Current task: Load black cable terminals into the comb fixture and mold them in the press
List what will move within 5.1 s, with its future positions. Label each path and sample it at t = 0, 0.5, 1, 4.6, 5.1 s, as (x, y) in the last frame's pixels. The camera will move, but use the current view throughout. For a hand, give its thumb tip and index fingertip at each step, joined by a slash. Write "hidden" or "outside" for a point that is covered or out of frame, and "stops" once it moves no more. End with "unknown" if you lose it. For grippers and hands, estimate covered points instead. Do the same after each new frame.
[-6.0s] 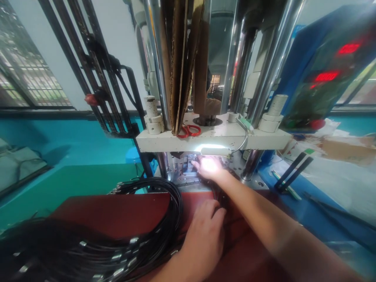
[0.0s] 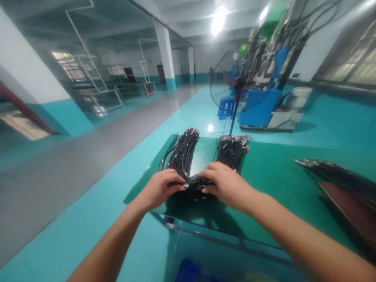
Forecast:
right hand: (207, 187)/(201, 179) (198, 180)/(196, 180) (197, 176)/(196, 175) unknown

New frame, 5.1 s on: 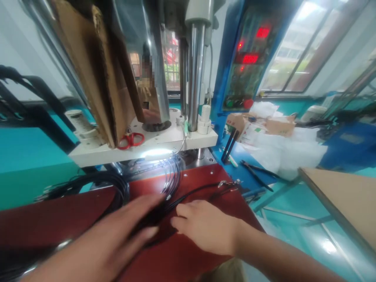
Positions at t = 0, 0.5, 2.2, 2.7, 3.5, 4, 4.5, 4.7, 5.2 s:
small bunch of black cables with metal terminals: (164, 210) (210, 189) (173, 222) (176, 220) (187, 227) (194, 231) (187, 228) stops
metal comb fixture bar: hidden hidden hidden hidden (205, 171) (191, 166) (198, 168) (200, 168) (201, 169)
left hand: (164, 219)/(170, 199) (208, 198)/(209, 199) (178, 182)/(178, 179) (182, 185)/(182, 183) (211, 189)/(209, 187) (212, 199)/(212, 197) (203, 194)/(203, 189) (207, 194)/(206, 192) (206, 186)/(203, 189)
right hand: (181, 230)/(180, 229) (184, 255)/(171, 239) (172, 171)/(168, 176) (170, 164)/(170, 168) (220, 184)/(220, 192) (204, 175)/(196, 178) (210, 175)/(207, 187) (210, 174)/(206, 183) (210, 174)/(203, 177)

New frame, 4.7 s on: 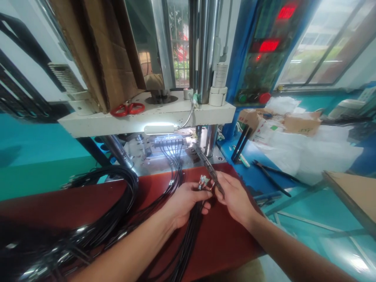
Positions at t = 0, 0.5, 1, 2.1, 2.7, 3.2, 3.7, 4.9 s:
left hand: (214, 195)/(213, 193) (213, 186)/(210, 189) (217, 194)/(213, 194) (206, 185)/(205, 184) (209, 185)/(205, 184) stops
right hand: (218, 174)/(213, 183) (218, 174)/(210, 176) (216, 175)/(208, 176) stops

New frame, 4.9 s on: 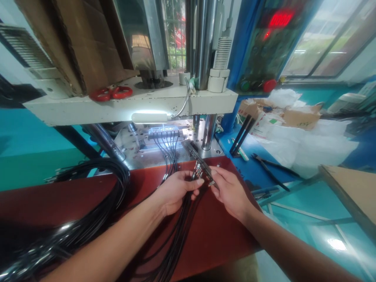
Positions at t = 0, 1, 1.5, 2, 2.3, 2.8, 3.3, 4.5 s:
left hand: (206, 181)/(203, 179) (209, 178)/(205, 185) (211, 179)/(206, 184) (203, 174)/(199, 171) (205, 175)/(200, 180) (206, 177)/(201, 181) (196, 169)/(194, 171) (202, 172)/(200, 176)

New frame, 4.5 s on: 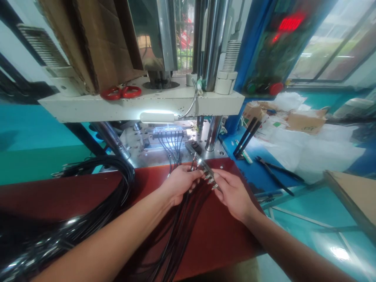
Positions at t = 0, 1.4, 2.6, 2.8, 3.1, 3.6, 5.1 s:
metal comb fixture bar: (205, 166) (202, 165) (202, 165) (202, 165) (202, 165) (201, 165) (214, 173)
left hand: (206, 172)/(204, 177) (201, 166)/(199, 173) (193, 167)/(184, 166) (196, 165)/(188, 167) (196, 164)/(191, 170) (199, 164)/(193, 170) (199, 171)/(196, 177)
right hand: (214, 174)/(206, 172) (214, 174)/(206, 171) (215, 173)/(205, 170) (214, 174)/(205, 172) (214, 173)/(205, 172) (214, 174)/(205, 171) (226, 187)/(218, 182)

